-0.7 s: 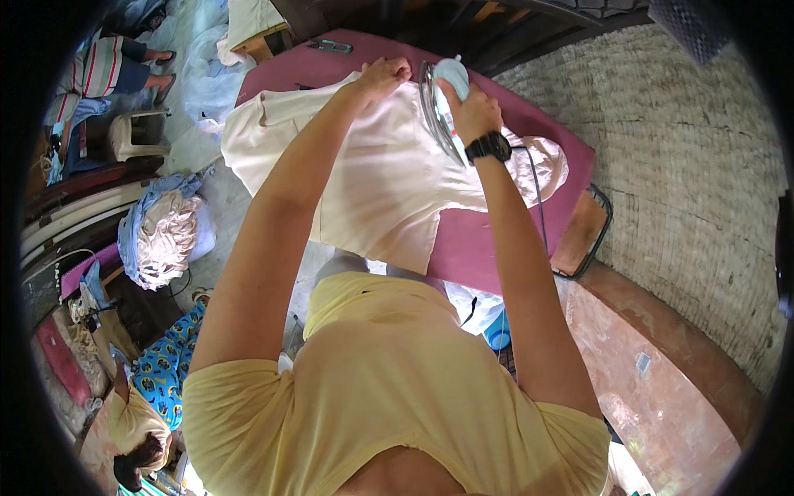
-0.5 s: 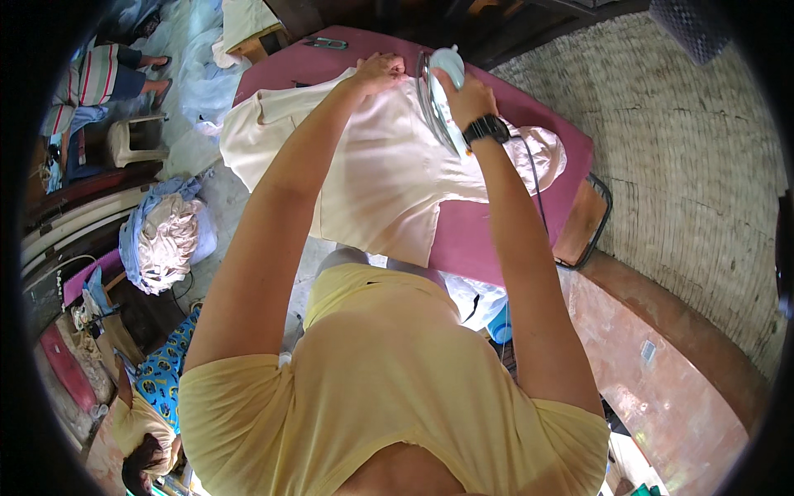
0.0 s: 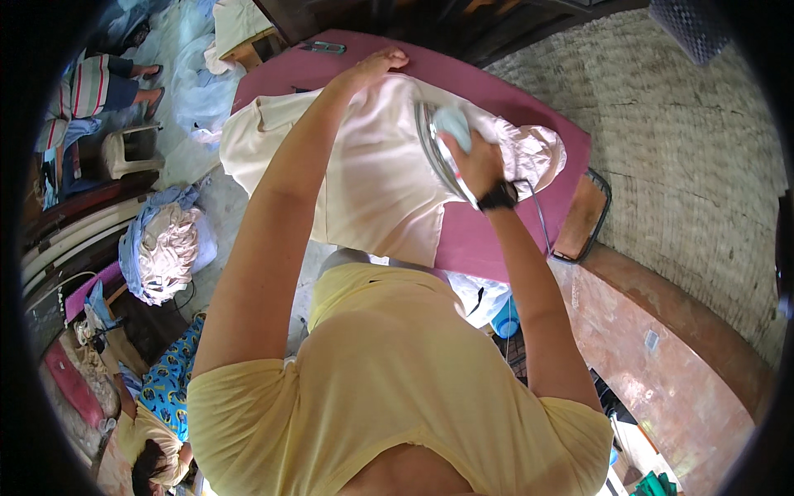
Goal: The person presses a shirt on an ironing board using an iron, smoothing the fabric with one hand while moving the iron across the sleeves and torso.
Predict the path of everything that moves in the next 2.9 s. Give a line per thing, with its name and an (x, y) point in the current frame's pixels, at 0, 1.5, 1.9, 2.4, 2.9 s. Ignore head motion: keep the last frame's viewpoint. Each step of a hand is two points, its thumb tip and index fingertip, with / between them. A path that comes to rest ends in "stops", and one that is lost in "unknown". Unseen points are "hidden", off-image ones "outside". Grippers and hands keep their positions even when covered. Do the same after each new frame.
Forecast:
white and light blue clothes iron: (447, 146) (511, 184) (512, 189) (446, 95) (443, 142)
pale pink shirt: (378, 167) (402, 161) (401, 159) (388, 162) (386, 162)
left hand: (405, 61)/(405, 60) (399, 75)/(396, 66) (400, 71)/(396, 67) (395, 74)/(391, 68) (394, 47)/(388, 54)
right hand: (444, 136)/(466, 131) (513, 171)/(522, 185) (510, 178)/(525, 179) (435, 83)/(453, 87) (434, 135)/(453, 133)

